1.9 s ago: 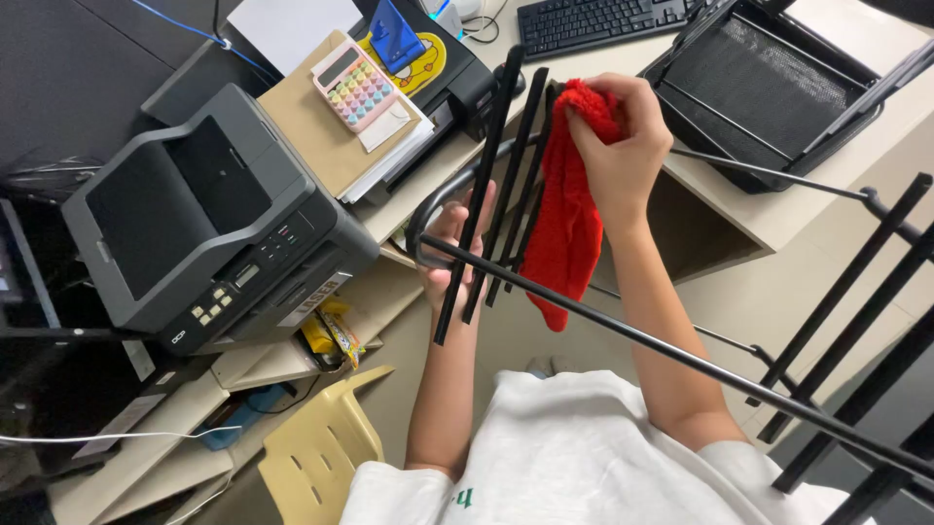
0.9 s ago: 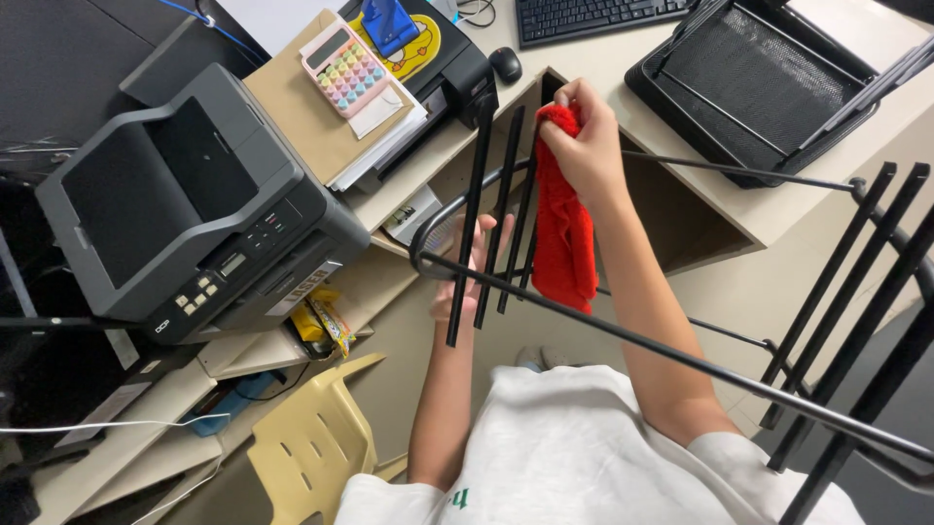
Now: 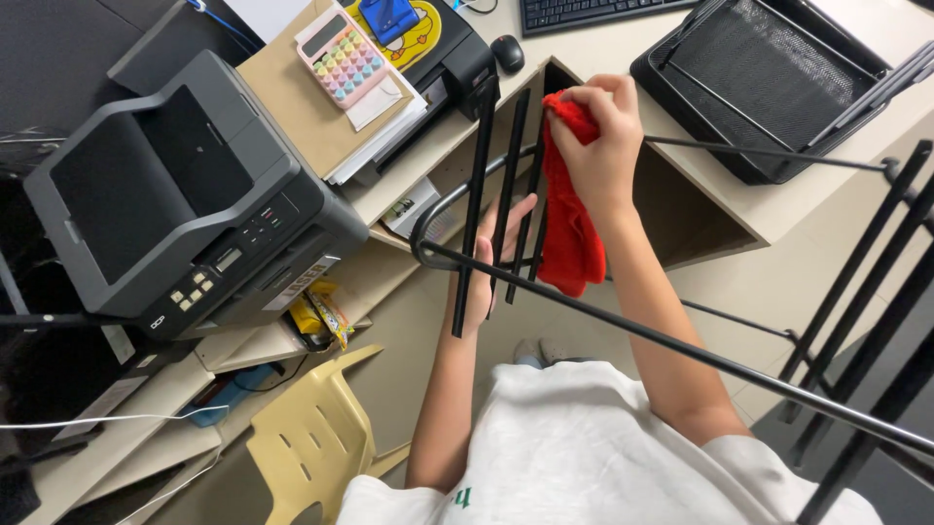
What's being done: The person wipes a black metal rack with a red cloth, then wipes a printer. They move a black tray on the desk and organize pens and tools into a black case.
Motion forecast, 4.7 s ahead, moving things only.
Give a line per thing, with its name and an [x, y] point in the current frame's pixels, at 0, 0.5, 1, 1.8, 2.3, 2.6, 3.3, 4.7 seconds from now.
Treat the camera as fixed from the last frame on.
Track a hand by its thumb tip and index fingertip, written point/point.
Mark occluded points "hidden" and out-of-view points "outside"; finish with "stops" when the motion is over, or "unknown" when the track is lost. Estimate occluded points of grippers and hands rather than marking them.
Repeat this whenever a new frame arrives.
black metal rack: [664, 299] [666, 285] [658, 252] [662, 216] [635, 144] [643, 154] [649, 198] [652, 255]
red cloth: [568, 201] [566, 218] [540, 231] [540, 227] [520, 264] [526, 269] [532, 293] [565, 261]
left hand: [479, 242]/[503, 186] [480, 238]/[502, 187] [467, 227]/[489, 174] [472, 222]/[500, 164] [434, 204]/[453, 152] [434, 209]/[455, 160] [446, 216]/[448, 148] [419, 232]/[429, 156]
right hand: [554, 117]/[569, 96] [554, 126]/[542, 93] [533, 195]/[517, 166] [527, 178]/[524, 158] [522, 252]/[516, 237] [507, 194]/[507, 173] [522, 282]/[525, 264] [536, 194]/[547, 184]

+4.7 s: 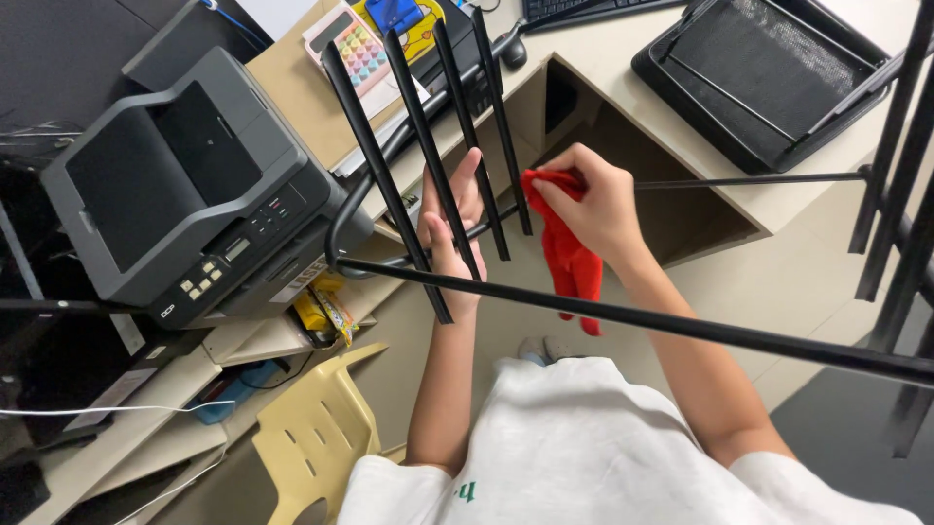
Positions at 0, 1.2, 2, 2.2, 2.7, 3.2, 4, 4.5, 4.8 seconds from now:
black metal rack: [657, 241] [638, 179] [642, 189] [648, 202] [638, 218] [661, 244] [653, 238] [631, 180] [629, 180]
red cloth: [569, 251] [591, 288] [585, 298] [583, 296] [535, 217] [566, 239] [538, 202] [516, 260] [550, 239]
left hand: [425, 216]/[434, 144] [440, 217]/[453, 171] [430, 216]/[441, 159] [440, 218]/[456, 162] [431, 231]/[451, 178] [469, 249]/[481, 193] [491, 256]/[496, 201] [467, 213]/[469, 172] [488, 217]/[475, 177]
right hand: [540, 184]/[551, 173] [555, 232]/[563, 215] [551, 236]/[567, 226] [537, 220]/[549, 209] [521, 166]/[536, 152] [535, 115]/[552, 107] [526, 92]/[542, 95] [507, 233]/[517, 227] [560, 179]/[569, 172]

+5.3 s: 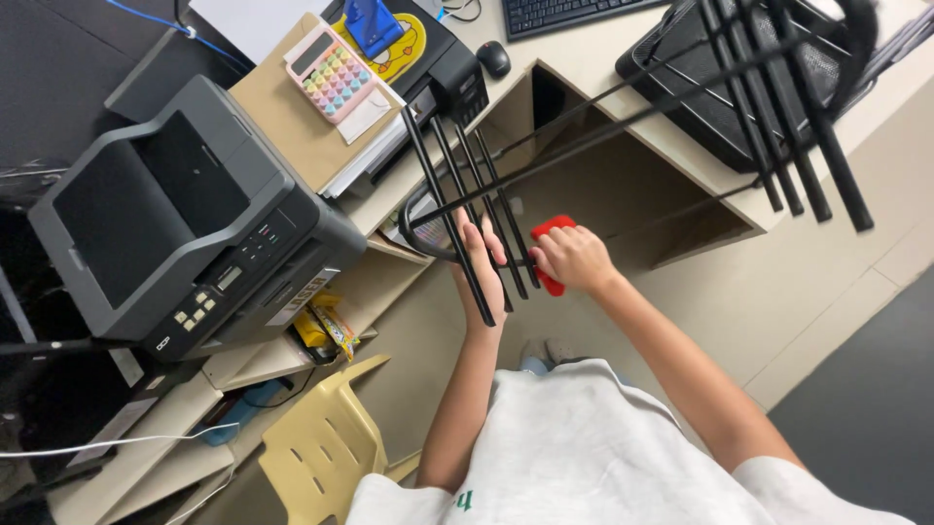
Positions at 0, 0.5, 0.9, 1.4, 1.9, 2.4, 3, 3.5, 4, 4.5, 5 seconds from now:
black metal rack: [620, 160] [577, 174] [617, 208] [629, 241] [609, 230] [610, 232] [558, 219] [533, 233] [548, 233] [560, 243] [574, 232]
red cloth: [549, 248] [606, 242] [555, 217] [524, 253] [554, 252] [587, 247] [595, 264] [615, 252] [693, 241] [706, 254] [726, 236]
left hand: [465, 224]/[463, 195] [458, 225]/[440, 198] [506, 263]/[475, 215] [530, 271]/[499, 231] [502, 280]/[489, 250] [516, 274]/[483, 231] [533, 241]/[494, 209] [525, 355]/[537, 339] [529, 306]/[533, 301] [510, 229]/[513, 219] [540, 226]/[560, 220]
right hand: [536, 247]/[548, 246] [599, 213]/[616, 218] [591, 141]/[585, 149] [480, 197]/[466, 162] [569, 186]/[563, 172] [611, 193]/[608, 185] [631, 182]/[576, 206] [633, 163]/[633, 193] [737, 128]/[735, 176] [759, 140]/[750, 195] [767, 128]/[738, 169]

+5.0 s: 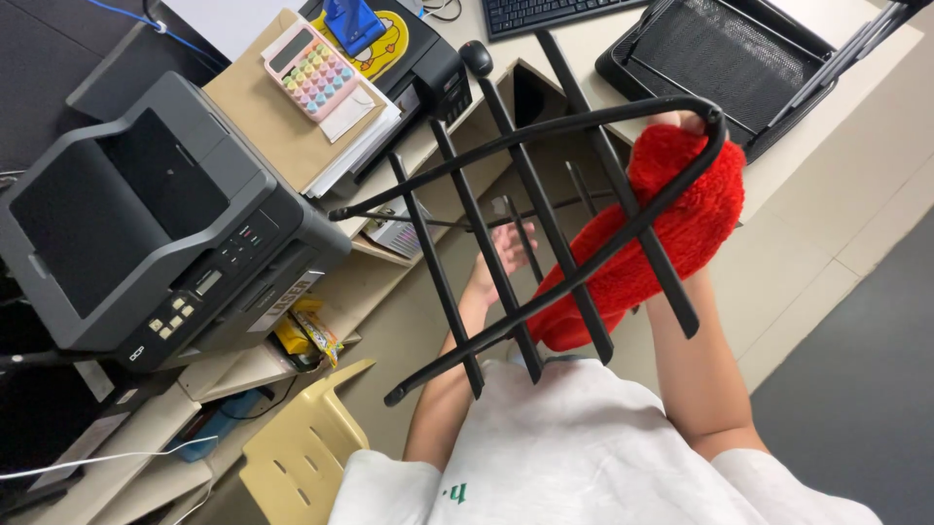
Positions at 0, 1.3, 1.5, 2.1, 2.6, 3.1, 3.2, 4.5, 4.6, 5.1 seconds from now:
black metal rack: [525, 233] [473, 197] [471, 206] [506, 239] [474, 235] [566, 205] [563, 202] [487, 263] [493, 258] [491, 239]
red cloth: [657, 230] [598, 232] [590, 242] [604, 268] [588, 251] [563, 201] [567, 202] [552, 238] [552, 227] [579, 140]
left hand: [499, 228]/[520, 222] [469, 198]/[474, 201] [450, 209]/[465, 220] [422, 219]/[441, 235] [457, 207]/[452, 206] [569, 363]/[587, 334] [548, 365]/[558, 354] [424, 201]/[404, 206] [425, 207]/[402, 213] [416, 215]/[402, 222]
right hand: [686, 125]/[661, 166] [645, 121]/[627, 131] [593, 127]/[589, 136] [665, 168]/[630, 169] [597, 164]/[573, 138] [538, 126]/[522, 136] [544, 120]/[524, 121] [525, 238]/[533, 236] [546, 237]/[537, 239] [615, 96]/[611, 46]

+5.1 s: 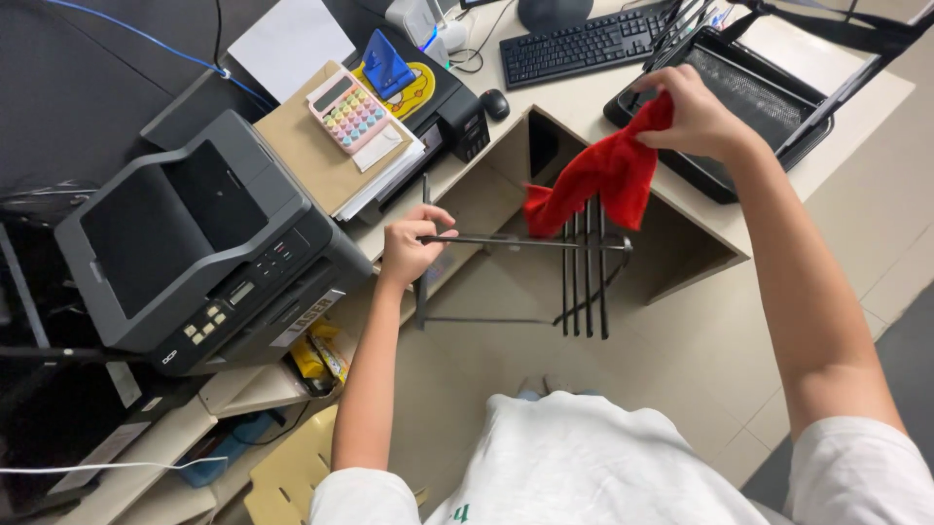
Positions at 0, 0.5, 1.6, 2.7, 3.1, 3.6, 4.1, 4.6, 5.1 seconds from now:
black metal rack: [518, 262] [501, 236] [671, 201] [664, 223] [665, 235] [645, 185] [657, 215] [646, 180] [641, 206]
red cloth: [606, 175] [665, 206] [541, 202] [527, 248] [514, 284] [562, 296] [539, 259] [537, 289] [567, 272]
left hand: [449, 236]/[435, 242] [412, 229]/[397, 241] [475, 228]/[463, 237] [507, 233]/[477, 250] [516, 232]/[494, 244] [480, 221]/[461, 236] [511, 229]/[485, 246] [485, 217]/[465, 231] [470, 230]/[446, 254]
right hand: [641, 137]/[638, 93] [671, 189]/[668, 189] [476, 163]/[473, 137] [481, 173]/[472, 150] [498, 256]/[495, 228] [573, 257]/[562, 236] [500, 196]/[489, 164] [525, 307]/[506, 271] [528, 191]/[519, 160]

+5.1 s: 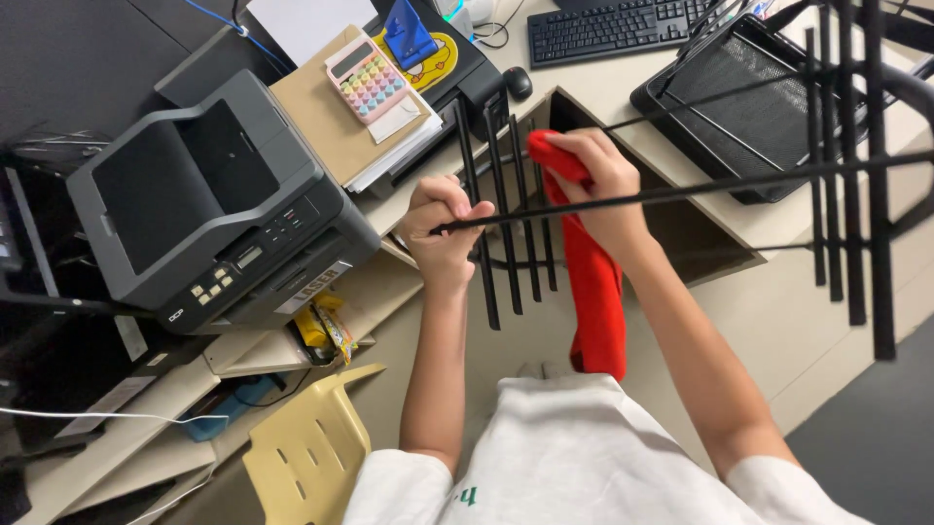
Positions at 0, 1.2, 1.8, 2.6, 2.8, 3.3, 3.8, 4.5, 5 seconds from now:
black metal rack: [679, 197] [656, 207] [614, 179] [642, 221] [637, 211] [652, 225] [643, 237] [634, 194] [646, 177]
red cloth: [588, 260] [563, 251] [552, 280] [525, 268] [534, 285] [540, 260] [531, 278] [531, 255] [528, 284]
left hand: [495, 207]/[468, 228] [465, 229]/[439, 248] [441, 210]/[415, 228] [458, 242]/[433, 256] [453, 237]/[431, 255] [456, 243]/[432, 257] [462, 243]/[437, 260] [438, 230]/[420, 245] [466, 215]/[442, 231]
right hand: [556, 172]/[552, 138] [530, 160]/[526, 135] [551, 300]/[529, 275] [473, 186]/[450, 159] [477, 212]/[450, 187] [482, 172]/[456, 150] [491, 235]/[459, 198] [483, 285]/[467, 264] [501, 276]/[484, 255]

